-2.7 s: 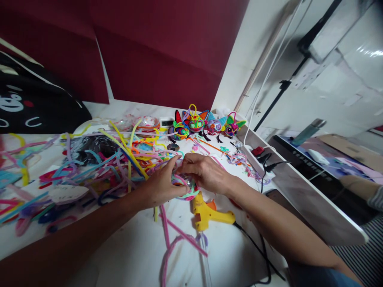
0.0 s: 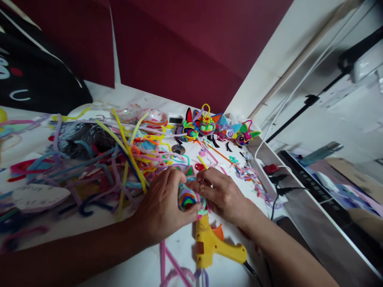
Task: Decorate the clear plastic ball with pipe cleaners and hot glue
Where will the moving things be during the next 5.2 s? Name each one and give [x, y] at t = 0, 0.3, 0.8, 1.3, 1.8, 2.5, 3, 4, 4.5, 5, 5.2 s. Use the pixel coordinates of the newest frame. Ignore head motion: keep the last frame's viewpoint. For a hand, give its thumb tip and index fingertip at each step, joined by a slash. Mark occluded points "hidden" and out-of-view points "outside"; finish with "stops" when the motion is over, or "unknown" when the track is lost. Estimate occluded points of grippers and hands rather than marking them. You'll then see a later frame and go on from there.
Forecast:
left hand: [190, 200]/[186, 186] [191, 199]/[188, 189] [190, 199]/[188, 191] [190, 199]/[188, 193] [192, 199]/[188, 193] [192, 198]/[187, 195] [186, 181]/[182, 191] [187, 189]/[187, 184] [186, 189]/[188, 183] [188, 189]/[188, 187] [188, 189]/[188, 187]
right hand: [197, 194]/[188, 189] [198, 193]/[188, 188] [200, 192]/[194, 191] [200, 203]/[192, 190] [201, 202]/[192, 189] [202, 208]/[194, 194] [201, 207]/[195, 194] [201, 210]/[192, 198] stops

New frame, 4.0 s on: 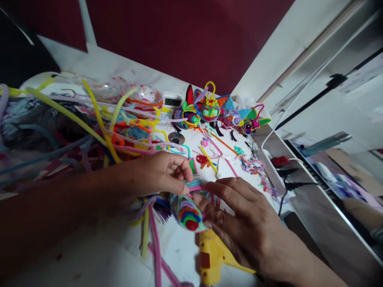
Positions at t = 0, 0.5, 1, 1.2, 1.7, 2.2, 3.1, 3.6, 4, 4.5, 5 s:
left hand: [189, 192]/[188, 185] [188, 192]/[190, 184] [191, 193]/[190, 189] [191, 193]/[190, 189] [190, 191]/[191, 189] [188, 190]/[190, 187] [191, 189]/[197, 183] [193, 185]/[197, 181] [193, 184]/[197, 179] stops
right hand: [208, 222]/[195, 205] [207, 222]/[196, 210] [206, 221]/[196, 209] [207, 220]/[197, 208] [210, 221]/[198, 207] [209, 224]/[196, 208] [206, 226]/[202, 213] [206, 225]/[201, 208] [205, 225]/[200, 208] [209, 225]/[203, 208] [214, 218]/[205, 201]

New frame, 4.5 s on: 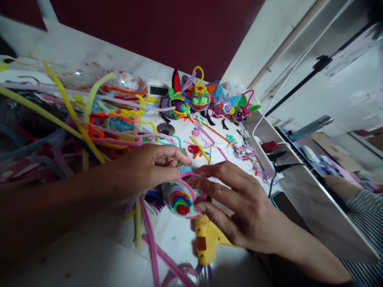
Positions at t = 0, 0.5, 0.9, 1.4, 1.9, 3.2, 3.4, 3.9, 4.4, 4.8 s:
clear plastic ball decorated with pipe cleaners: [184, 193] [185, 193] [187, 193] [187, 190] [188, 189] [191, 191] [192, 192] [190, 190] stops
left hand: [187, 173]/[190, 169] [185, 172]/[189, 167] [185, 172]/[190, 167] [183, 174]/[188, 168] [183, 171]/[187, 164] [179, 171]/[199, 173] [181, 172]/[201, 174] [178, 170]/[198, 171] [183, 171]/[199, 172] [196, 190]/[199, 172]
right hand: [200, 211]/[194, 195] [205, 203]/[195, 188] [214, 192]/[201, 181] [237, 174]/[220, 164] [244, 224]/[231, 201] [223, 219]/[206, 205] [217, 215]/[204, 202] [197, 226]/[201, 199] [202, 212]/[198, 197] [200, 210]/[199, 196]

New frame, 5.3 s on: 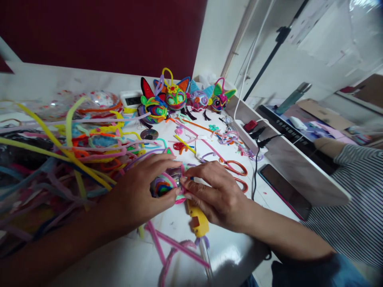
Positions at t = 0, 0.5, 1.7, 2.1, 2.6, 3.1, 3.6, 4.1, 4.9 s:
yellow hot glue gun: [199, 220] [199, 220] [199, 220] [199, 220] [200, 211] [228, 219] [225, 221] [224, 223] [221, 229]
right hand: [188, 196]/[184, 190] [189, 196]/[182, 189] [197, 195]/[187, 192] [218, 225]/[208, 212] [211, 212]/[204, 205] [239, 234]/[223, 216] [224, 246]/[217, 209] [224, 237]/[215, 218] [225, 243]/[214, 225]

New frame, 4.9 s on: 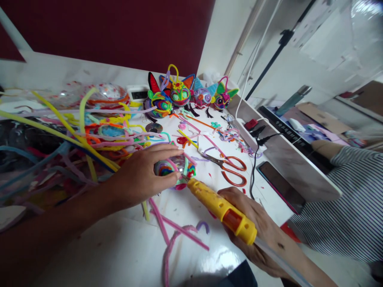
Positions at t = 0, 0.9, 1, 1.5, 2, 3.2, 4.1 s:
yellow hot glue gun: [223, 210] [222, 217] [221, 217] [220, 217] [224, 212] [224, 199] [225, 205]
right hand: [224, 224]/[215, 208] [224, 235]/[215, 217] [222, 235]/[216, 217] [222, 236]/[214, 217] [224, 228]/[219, 210] [223, 214]/[218, 200] [228, 217]/[218, 205]

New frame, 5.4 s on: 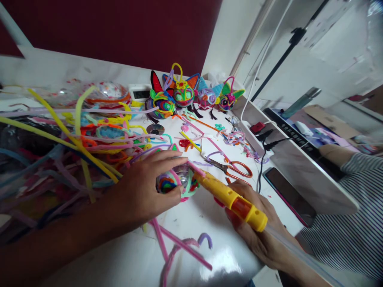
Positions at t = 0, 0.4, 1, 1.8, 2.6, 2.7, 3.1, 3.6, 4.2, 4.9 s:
yellow hot glue gun: [232, 200] [233, 206] [236, 216] [238, 222] [238, 224] [237, 226] [236, 230] [237, 218] [235, 203] [238, 221]

